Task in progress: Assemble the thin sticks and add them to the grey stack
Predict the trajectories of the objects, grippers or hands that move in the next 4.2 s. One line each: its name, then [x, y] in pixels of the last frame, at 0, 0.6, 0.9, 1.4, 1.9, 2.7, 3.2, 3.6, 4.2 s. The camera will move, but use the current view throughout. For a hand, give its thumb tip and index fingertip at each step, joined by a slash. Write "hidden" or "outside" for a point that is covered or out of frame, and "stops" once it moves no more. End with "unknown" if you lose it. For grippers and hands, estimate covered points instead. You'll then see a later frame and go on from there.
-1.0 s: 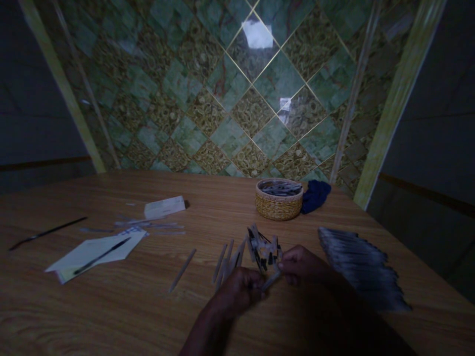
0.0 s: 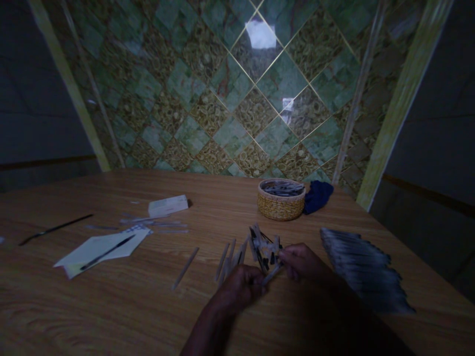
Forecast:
translucent grey pen barrel: [267, 280] [265, 277] [269, 270] [274, 269] [325, 269] hidden hidden hidden hidden
left hand: [266, 290]/[257, 294] [265, 286]/[256, 292] [258, 281]/[262, 285] [271, 283]/[262, 288] [263, 263]/[258, 271] [221, 256]/[224, 263] [218, 277]/[220, 277] [222, 274]/[223, 275] [251, 265]/[250, 263]
right hand: [278, 254]/[286, 269] [275, 258]/[282, 268] [275, 253]/[281, 265] [280, 268]/[277, 267] [342, 266]/[340, 272] [384, 276]/[376, 271] [323, 288]/[318, 300] [292, 273]/[292, 280] [278, 267]/[279, 267]

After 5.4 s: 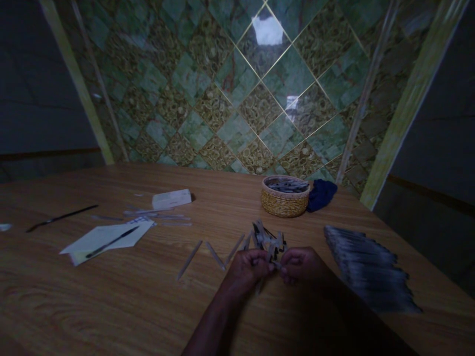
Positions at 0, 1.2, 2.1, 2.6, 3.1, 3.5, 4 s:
translucent grey pen barrel: [262, 277] [259, 283] [256, 272] [259, 262] [258, 262] [262, 257] [269, 259]
left hand: [275, 266]/[274, 267] [269, 270]/[264, 276] [264, 255]/[261, 264] [261, 252]/[262, 254] [265, 255]/[267, 259] [267, 259]/[263, 272] [271, 266]/[273, 273]
right hand: [280, 268]/[282, 269] [272, 276]/[267, 271] [288, 271]/[286, 273] [293, 256]/[292, 260] [285, 243]/[284, 246] [305, 231]/[303, 236] [330, 232]/[333, 240]

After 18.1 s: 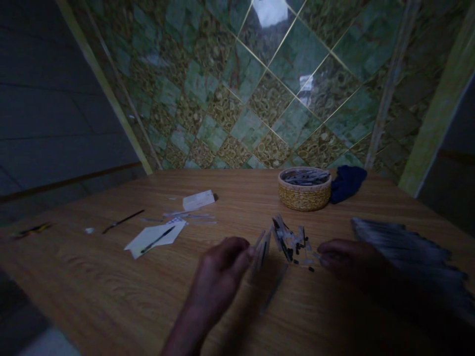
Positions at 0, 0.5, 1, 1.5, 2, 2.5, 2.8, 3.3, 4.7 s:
translucent grey pen barrel: [275, 288] [285, 268] [281, 265] [281, 262] [291, 260] [296, 266] [295, 265] [292, 263] [285, 270]
left hand: [259, 262]/[259, 271] [282, 282]/[285, 280] [285, 261]/[283, 268] [283, 257]/[283, 260] [288, 260]/[293, 272] [292, 266]/[296, 280] [292, 266]/[295, 281] [288, 263]/[293, 278] [288, 269]/[300, 277]
right hand: [321, 262]/[318, 269] [314, 269]/[314, 274] [309, 264]/[306, 258] [299, 263]/[297, 261] [306, 249]/[299, 252] [306, 257]/[302, 253] [307, 258]/[303, 255] [303, 257]/[303, 255] [291, 276]/[284, 277]

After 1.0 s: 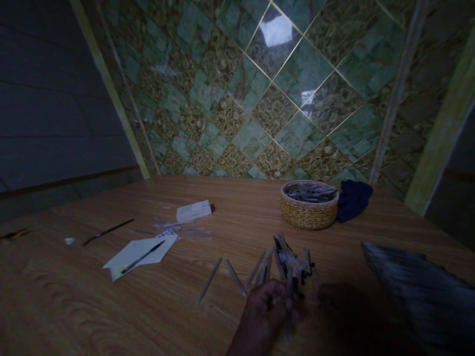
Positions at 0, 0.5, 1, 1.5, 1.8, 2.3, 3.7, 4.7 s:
translucent grey pen barrel: [289, 305] [288, 300] [300, 296] [307, 305] [306, 305] [302, 302] [295, 313] [292, 310]
left hand: [294, 299]/[290, 307] [291, 293]/[290, 295] [297, 298]/[303, 312] [302, 306]/[306, 323] [302, 307]/[306, 326] [298, 303]/[303, 321] [300, 316]/[314, 325] [300, 314]/[299, 314]
right hand: [319, 298]/[316, 290] [308, 298]/[305, 294] [319, 285]/[308, 285] [319, 294]/[313, 287] [322, 298]/[314, 289] [316, 294]/[314, 289] [302, 323]/[292, 320] [301, 319]/[296, 327]

